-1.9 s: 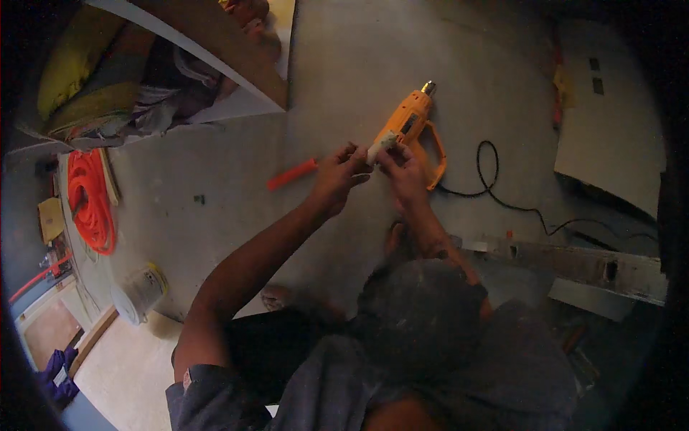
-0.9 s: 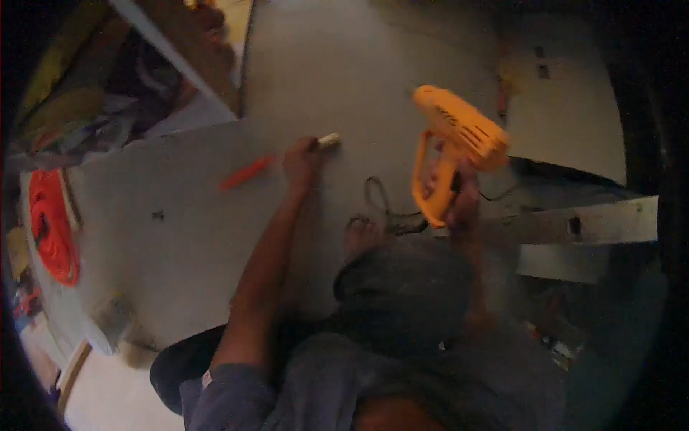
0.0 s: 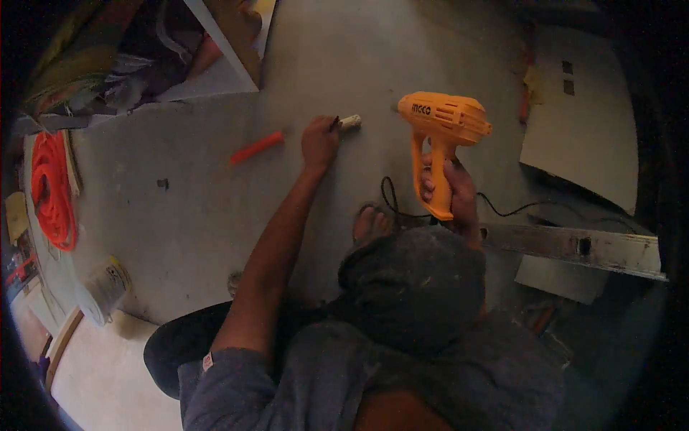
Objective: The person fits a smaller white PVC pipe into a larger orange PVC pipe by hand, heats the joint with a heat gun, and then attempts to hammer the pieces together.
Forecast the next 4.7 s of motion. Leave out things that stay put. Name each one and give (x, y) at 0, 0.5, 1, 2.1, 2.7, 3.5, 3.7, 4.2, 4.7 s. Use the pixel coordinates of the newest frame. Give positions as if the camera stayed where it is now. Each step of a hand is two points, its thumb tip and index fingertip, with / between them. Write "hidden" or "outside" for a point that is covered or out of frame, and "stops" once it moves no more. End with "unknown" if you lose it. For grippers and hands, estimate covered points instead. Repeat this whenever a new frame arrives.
orange-yellow heat gun: (444, 121) (416, 149) (415, 148) (413, 146) (413, 147) stops
short white PVC pipe with metal pin: (349, 123) (347, 124) (350, 123) (348, 126) (348, 128) (346, 137) stops
left hand: (337, 123)/(335, 118) (337, 130)/(337, 125) (338, 131)/(341, 127) (337, 134)/(340, 129) (337, 135)/(340, 133) (346, 152)/(339, 147) (340, 146)/(329, 143) (347, 149)/(338, 150) (346, 149)/(337, 150)
right hand: (447, 161)/(429, 154) (402, 185)/(408, 173) (403, 183)/(410, 171) (400, 183)/(405, 176) (402, 181)/(408, 171) (401, 185)/(408, 172) (401, 187)/(409, 172) stops

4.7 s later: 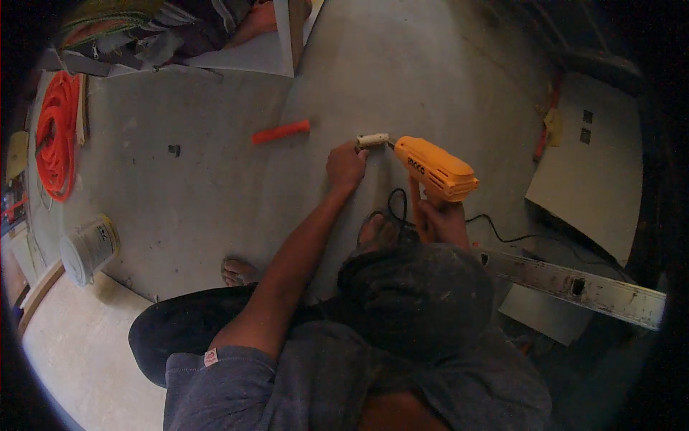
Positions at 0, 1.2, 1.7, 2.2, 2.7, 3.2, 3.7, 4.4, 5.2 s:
left hand: (365, 153)/(357, 151) (369, 214)/(354, 203) (278, 228)/(261, 218) (283, 218)/(272, 206) stops
right hand: (420, 203)/(430, 186) (424, 197)/(428, 190) (412, 203)/(416, 196) (412, 204)/(421, 192) (419, 198)/(426, 182) (417, 201)/(427, 186) stops

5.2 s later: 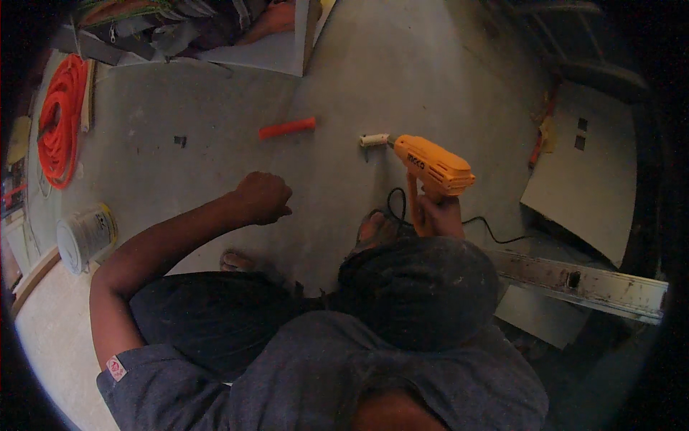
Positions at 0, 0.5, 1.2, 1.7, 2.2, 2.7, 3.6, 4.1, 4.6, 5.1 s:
orange-yellow heat gun: (434, 166) (435, 165) (435, 165) (434, 167) (489, 161) (479, 159) (427, 129) (433, 112) (432, 103) (428, 106)
left hand: (286, 215)/(276, 200) (285, 214)/(276, 200) (286, 216)/(277, 200) (346, 157)/(337, 145) (362, 150)/(354, 140) (358, 157)/(362, 146) (372, 206)/(372, 201) (387, 241)/(390, 235) stops
right hand: (419, 199)/(428, 188) (419, 198)/(427, 186) (420, 198)/(429, 184) (421, 200)/(427, 188) (458, 172)/(459, 172) (460, 183)/(462, 180) (423, 159)/(424, 156) (435, 134)/(435, 134) (436, 123)/(434, 126) (432, 128)/(430, 131)

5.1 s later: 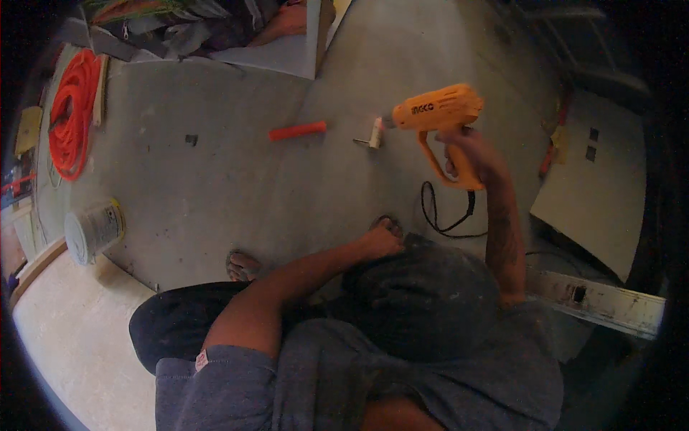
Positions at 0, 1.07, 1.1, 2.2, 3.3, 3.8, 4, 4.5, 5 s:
orange-yellow heat gun: (439, 112) (410, 98) (410, 98) (419, 95) (434, 105) (444, 121) (441, 120) (441, 119) (435, 111)
right hand: (443, 135)/(442, 138) (417, 125)/(417, 123) (417, 125)/(416, 122) (426, 122)/(426, 119) (440, 132)/(442, 132) (448, 143)/(447, 145) (445, 143)/(444, 145) (446, 142)/(444, 143) (437, 137)/(439, 136)

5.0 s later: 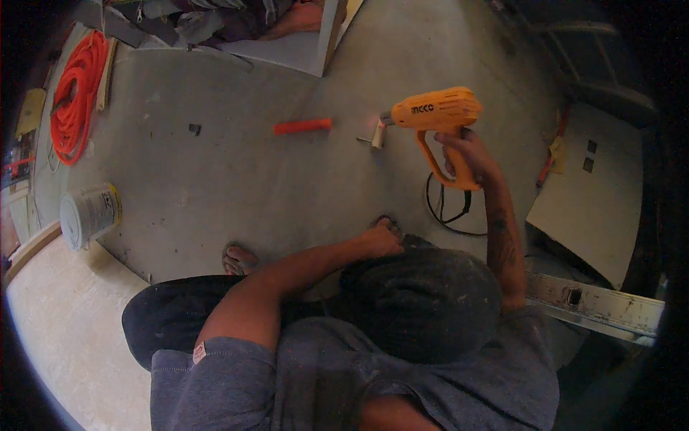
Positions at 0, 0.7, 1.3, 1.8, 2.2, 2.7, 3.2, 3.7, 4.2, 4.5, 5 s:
orange-yellow heat gun: (438, 112) (495, 133) (501, 150) (464, 153) (443, 157) (442, 157) (443, 157) (441, 157) (440, 157) (448, 137) (456, 127)
left hand: (392, 252)/(394, 249) (385, 161)/(370, 156) (376, 144)/(366, 142) (349, 137)/(342, 142) (336, 128)/(330, 133) (339, 129)/(333, 132) (339, 128)/(333, 131) (341, 130)/(334, 131) (338, 128)/(331, 129) (333, 125)/(325, 129) (320, 120)/(314, 120)
right hand: (439, 138)/(441, 137) (472, 147)/(476, 145) (478, 163)/(482, 159) (464, 182)/(464, 174) (445, 191)/(445, 178) (444, 189)/(444, 177) (444, 188)/(445, 172) (442, 189)/(443, 178) (444, 189)/(442, 177) (464, 181)/(453, 164) (477, 161)/(458, 160)

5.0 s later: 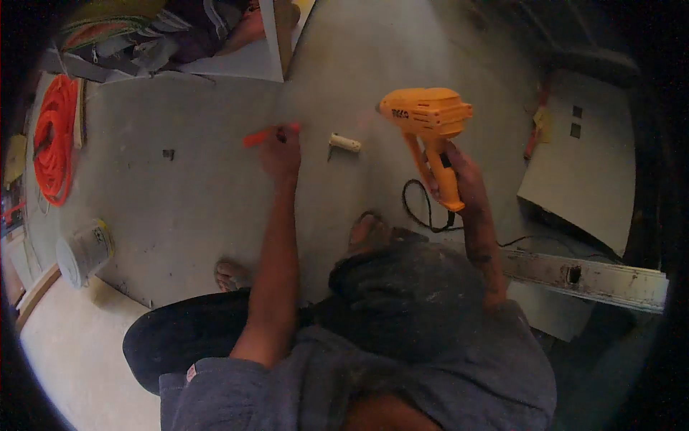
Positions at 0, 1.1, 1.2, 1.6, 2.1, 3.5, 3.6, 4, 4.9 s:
orange-yellow heat gun: (425, 115) (432, 97) (448, 92) stops
short white PVC pipe with metal pin: (344, 143) (344, 143) (344, 143) (346, 145) (370, 85) (493, 77) (485, 76) (476, 72) (445, 30)
orange PVC pipe: (268, 135) (265, 138) (259, 138) (249, 130) (266, 109) (350, 32) (339, 34) (288, 50) (241, 45)
left hand: (289, 126)/(283, 127) (259, 144)/(259, 131) (258, 143)/(257, 131) (258, 136)/(250, 131) (273, 115)/(264, 110) (313, 70)/(324, 30) (302, 73)/(316, 30) (278, 80)/(278, 33) (240, 55)/(214, 52)
right hand: (451, 149)/(432, 149) (415, 122)/(426, 108) (377, 126)/(378, 110) (342, 142)/(329, 135) (383, 90)/(381, 74) (461, 109)/(478, 79) (454, 109)/(468, 77) (434, 110)/(441, 69) (406, 73)/(410, 56)

